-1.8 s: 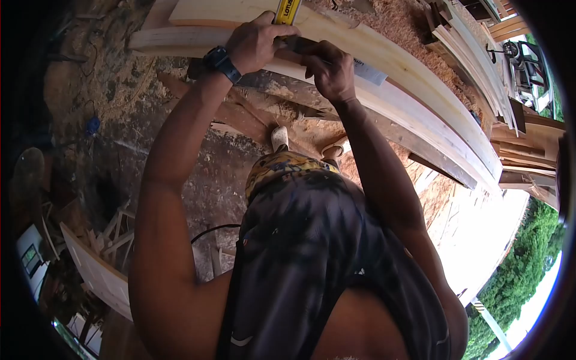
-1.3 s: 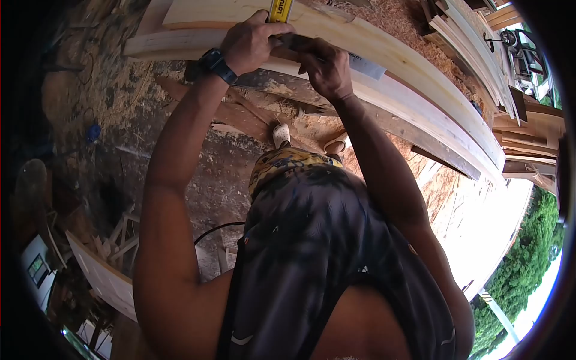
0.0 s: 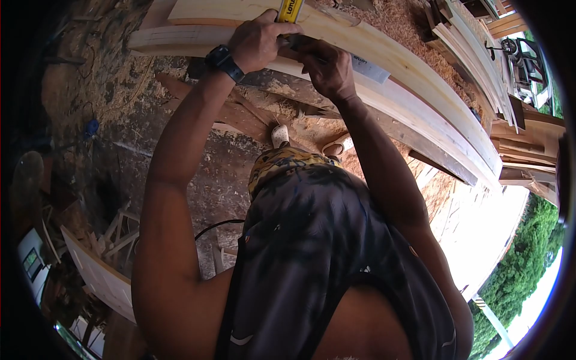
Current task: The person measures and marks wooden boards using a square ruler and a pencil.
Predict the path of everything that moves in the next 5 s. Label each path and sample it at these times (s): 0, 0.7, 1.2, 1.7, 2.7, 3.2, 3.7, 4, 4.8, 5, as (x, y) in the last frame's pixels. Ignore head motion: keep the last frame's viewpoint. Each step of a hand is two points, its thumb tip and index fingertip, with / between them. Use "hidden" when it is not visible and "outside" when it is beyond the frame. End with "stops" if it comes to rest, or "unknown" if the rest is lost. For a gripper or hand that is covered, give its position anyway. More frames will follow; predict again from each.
try square with yellow handle and steel blade: (296, 40) (301, 41) (305, 43) (305, 42) (302, 42) (301, 41) (301, 42) (301, 42) (221, 28) (224, 29)
dark pencil: (313, 56) (316, 57) (328, 61) (326, 59) (321, 58) (321, 58) (321, 58) (322, 59) (301, 16) (300, 18)
left hand: (286, 39)/(300, 29) (282, 39)/(297, 29) (284, 41)/(299, 30) (284, 40)/(298, 30) (284, 41)/(298, 28) (283, 41)/(297, 29) (286, 40)/(301, 30) (283, 41)/(298, 30) (185, 27)/(195, 16) (184, 28)/(195, 15)
right hand: (305, 54)/(302, 51) (305, 55)/(301, 51) (314, 58)/(312, 55) (315, 57)/(311, 54) (310, 56)/(307, 50) (309, 55)/(307, 50) (310, 55)/(308, 52) (310, 56)/(308, 51) (296, 34)/(295, 21) (294, 36)/(294, 26)

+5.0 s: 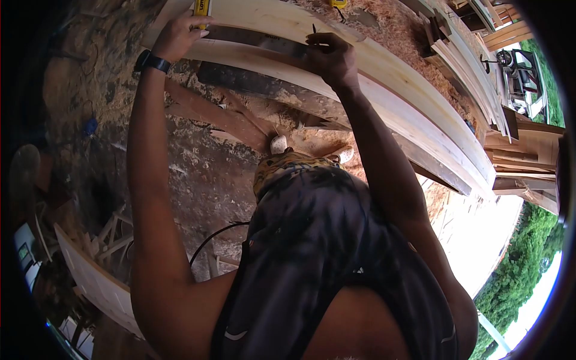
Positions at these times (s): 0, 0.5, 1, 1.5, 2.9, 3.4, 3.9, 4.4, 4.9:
left hand: (201, 30)/(213, 19) (202, 31)/(215, 21) (204, 30)/(217, 20) (207, 30)/(216, 20) (208, 32)/(219, 20) (212, 33)/(220, 21) stops

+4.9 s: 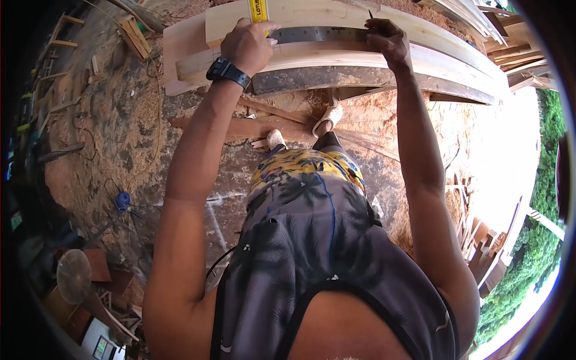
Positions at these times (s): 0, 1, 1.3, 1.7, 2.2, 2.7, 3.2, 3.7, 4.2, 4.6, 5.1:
try square with yellow handle and steel blade: (301, 34) (296, 34) (286, 33) (286, 35) (285, 34) (290, 35) (283, 35) stops
dark pencil: (371, 15) (345, 14) hidden hidden hidden (322, 13) (316, 40) (312, 42) stops
right hand: (370, 37)/(367, 23) (322, 29)/outside (279, 32)/outside (279, 34)/outside (276, 36)/outside (308, 14)/(314, 10) (300, 42)/(294, 42) stops

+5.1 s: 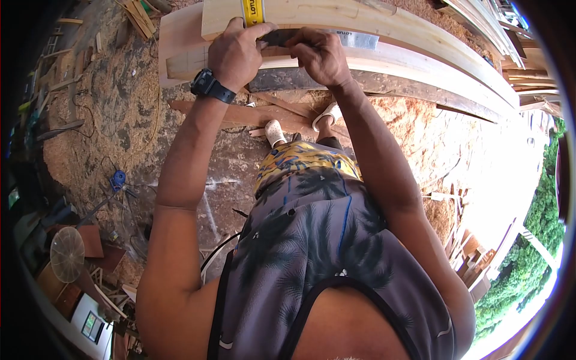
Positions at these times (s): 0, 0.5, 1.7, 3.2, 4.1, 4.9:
try square with yellow handle and steel blade: (279, 37) (278, 37) (278, 36) (277, 37) (281, 36) (246, 7)
dark pencil: (308, 46) (305, 45) (304, 47) (308, 47) (316, 46) (385, 149)
left hand: (259, 40)/(273, 27) (261, 42)/(272, 25) (261, 42)/(274, 26) (262, 41)/(274, 27) (263, 41)/(275, 25) (221, 8)/(223, 1)
right hand: (295, 44)/(290, 44) (295, 46)/(289, 46) (297, 45)/(288, 43) (296, 47)/(290, 47) (302, 45)/(295, 45) (395, 144)/(378, 147)

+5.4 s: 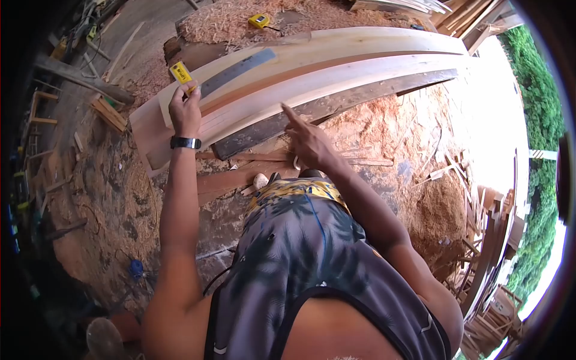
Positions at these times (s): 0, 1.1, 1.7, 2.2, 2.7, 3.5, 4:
try square with yellow handle and steel blade: (217, 81) (219, 82) (235, 58) (328, 30) (392, 28) (429, 33) (433, 34)
left hand: (197, 88)/(196, 82) (188, 91)/(188, 86) (208, 72)/(204, 69) (309, 29)/(306, 25) (378, 18)/(377, 16) (421, 20)/(420, 19) (430, 26)/(427, 24)
right hand: (290, 132)/(286, 103) (298, 116)/(298, 85) (392, 78)/(400, 59) (412, 74)/(416, 56) (434, 73)/(442, 59) (458, 70)/(460, 57) (467, 67)/(469, 57)

